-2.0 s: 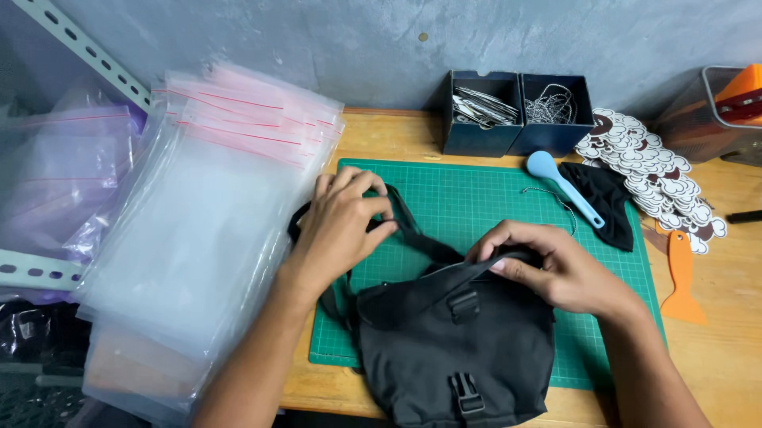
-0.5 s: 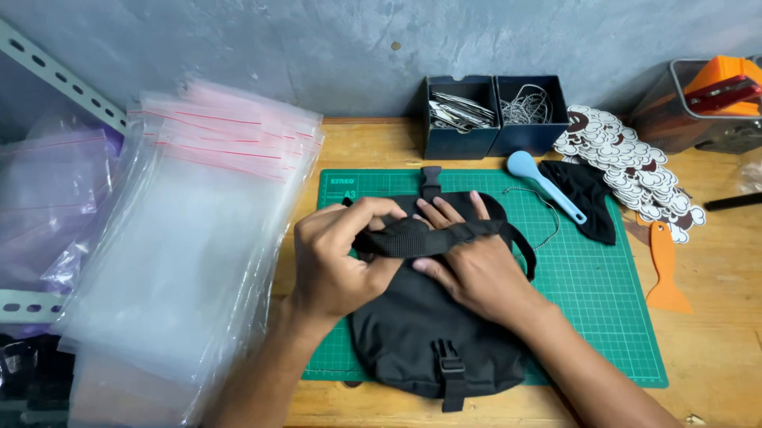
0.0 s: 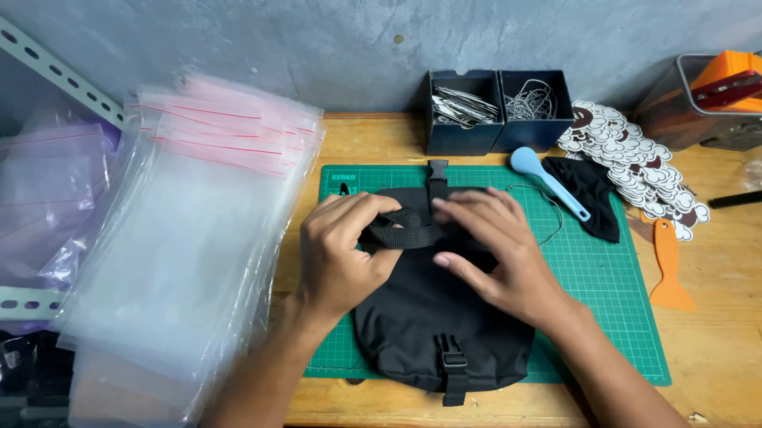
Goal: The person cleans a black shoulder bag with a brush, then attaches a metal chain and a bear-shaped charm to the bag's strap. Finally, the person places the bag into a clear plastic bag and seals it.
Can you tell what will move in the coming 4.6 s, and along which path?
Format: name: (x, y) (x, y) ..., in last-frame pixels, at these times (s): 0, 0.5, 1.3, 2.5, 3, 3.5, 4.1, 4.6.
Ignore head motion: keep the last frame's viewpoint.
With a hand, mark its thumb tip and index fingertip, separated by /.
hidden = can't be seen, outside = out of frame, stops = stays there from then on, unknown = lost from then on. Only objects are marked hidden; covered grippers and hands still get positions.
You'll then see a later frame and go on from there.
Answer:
left hand: (394, 220)/(400, 213) (386, 226)/(381, 205) (348, 185)/(350, 205) (418, 227)/(422, 221) (339, 172)/(341, 168) (360, 206)/(346, 194) (426, 227)/(405, 186) (419, 229)/(410, 221)
right hand: (433, 257)/(436, 206) (533, 187)/(511, 190) (551, 178)/(539, 149) (455, 248)/(459, 222) (496, 247)/(490, 233) (497, 240)/(486, 218) (493, 219)/(475, 208) (490, 229)/(476, 210)

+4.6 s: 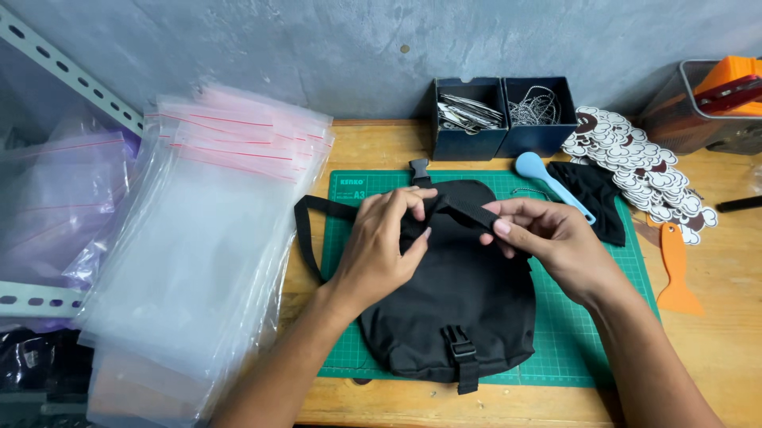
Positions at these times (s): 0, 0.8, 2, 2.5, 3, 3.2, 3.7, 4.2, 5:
black shoulder bag: (448, 277) (445, 277) (450, 277) (455, 277) (458, 275) (457, 276) (459, 275) stops
left hand: (427, 231)/(418, 223) (407, 237)/(413, 228) (368, 210)/(385, 203) (367, 216)/(371, 203) (338, 197)/(347, 171) (346, 190)/(351, 170) (423, 244)/(431, 213) (394, 199)/(387, 192) (363, 215)/(362, 214)
right hand: (497, 231)/(483, 212) (510, 226)/(491, 214) (439, 248)/(436, 201) (463, 223)/(449, 211) (500, 207)/(485, 203) (505, 204)/(492, 197) (517, 199)/(503, 189) (505, 206)/(491, 196) (486, 210)/(476, 202)

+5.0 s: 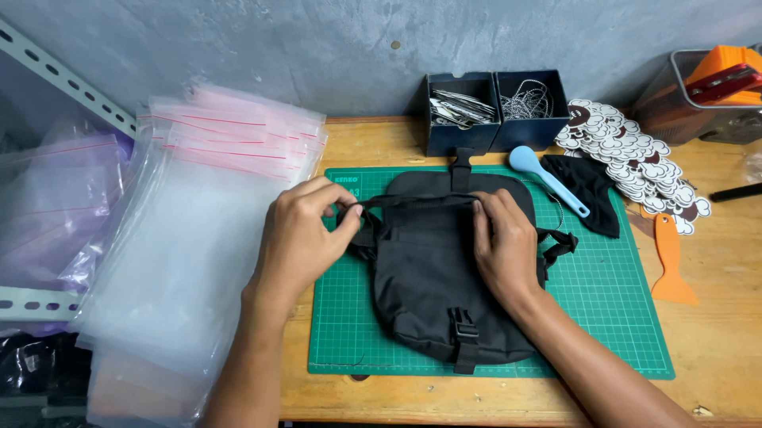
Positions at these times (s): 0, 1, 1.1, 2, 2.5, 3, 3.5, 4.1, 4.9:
black shoulder bag: (454, 265) (451, 264) (453, 265) (455, 265) (458, 266) (450, 250) (443, 250) (437, 249) (435, 250)
left hand: (355, 211)/(353, 211) (341, 198)/(337, 127) (316, 206)/(294, 105) (391, 229)/(383, 174) (369, 230)/(379, 181) (351, 210)/(351, 199) (262, 167)/(252, 171) (246, 169)/(235, 195) (237, 166)/(239, 153)
right hand: (478, 204)/(467, 196) (492, 200)/(481, 193) (476, 205)/(466, 198) (487, 208)/(485, 174) (511, 238)/(505, 214) (543, 184)/(546, 169) (521, 200)/(512, 182) (515, 211)/(520, 189) (533, 197)/(527, 185)

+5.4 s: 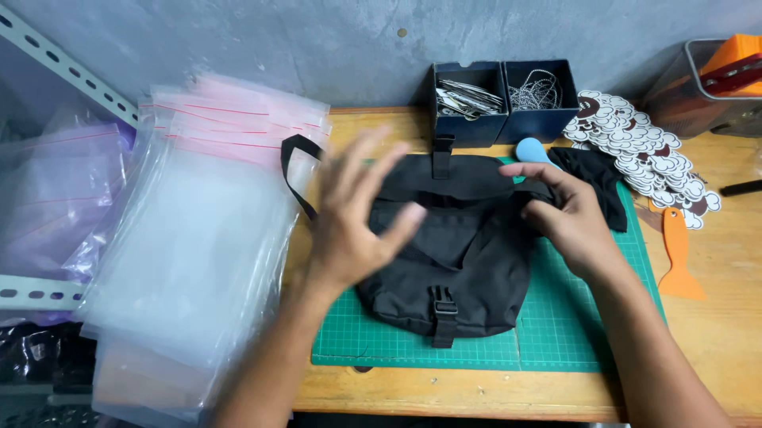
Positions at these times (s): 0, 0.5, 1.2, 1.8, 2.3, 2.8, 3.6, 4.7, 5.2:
black shoulder bag: (444, 244) (453, 251) (451, 248) (451, 247) (440, 240) (441, 245) (443, 275) stops
left hand: (419, 206)/(403, 150) (460, 234)/(465, 207) (379, 238)/(378, 219) (365, 210)/(363, 186) (321, 189)/(341, 158) (295, 162)/(285, 142) (250, 160)/(265, 153) (280, 133)/(301, 190) (361, 153)/(358, 207)
right hand: (534, 216)/(502, 176) (490, 231)/(475, 203) (499, 226)/(491, 176) (511, 189)/(508, 169) (524, 186)/(522, 155) (433, 303)/(420, 290) (456, 342)/(438, 339) (453, 336)/(442, 334) (443, 285)/(444, 279)

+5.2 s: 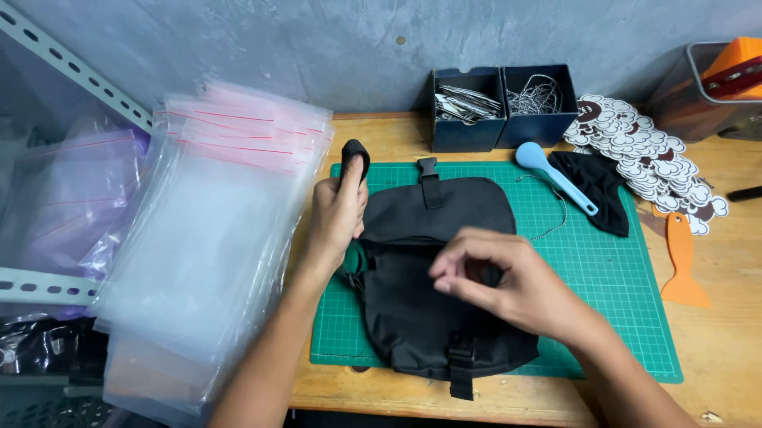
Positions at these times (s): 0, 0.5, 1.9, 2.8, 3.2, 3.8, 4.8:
black shoulder bag: (441, 276) (442, 274) (442, 272) (445, 270) (445, 269) (451, 269) (454, 286)
left hand: (360, 156)/(357, 209) (399, 190)/(396, 212) (397, 225)/(407, 211) (407, 237)/(414, 221) (417, 244)/(418, 232) (421, 253)/(416, 247) (427, 267)/(415, 246)
right hand: (437, 286)/(437, 280) (473, 241)/(463, 236) (439, 251)/(444, 218) (459, 235)/(457, 225) (463, 232)/(461, 222) (465, 235)/(460, 224) (472, 269)/(469, 273)

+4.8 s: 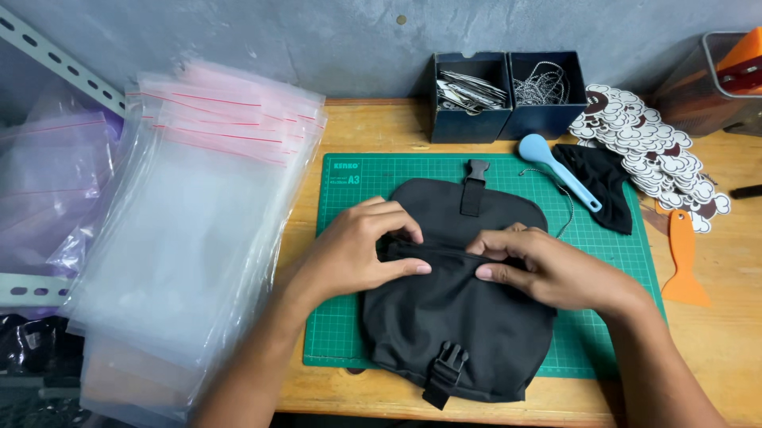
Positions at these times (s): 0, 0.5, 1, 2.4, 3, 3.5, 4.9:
black shoulder bag: (457, 288) (450, 281) (444, 267) (441, 262) (444, 261) (446, 248) (432, 255)
left hand: (429, 268)/(417, 245) (431, 252)/(422, 249) (423, 240)/(406, 229) (426, 234)/(419, 228) (420, 226)/(415, 218) (435, 227)/(430, 204) (432, 277)/(432, 233)
right hand: (476, 269)/(473, 273) (474, 256)/(475, 263) (469, 236)/(451, 232) (485, 242)/(470, 219) (471, 236)/(456, 225) (479, 218)/(468, 201) (413, 173)/(425, 152)

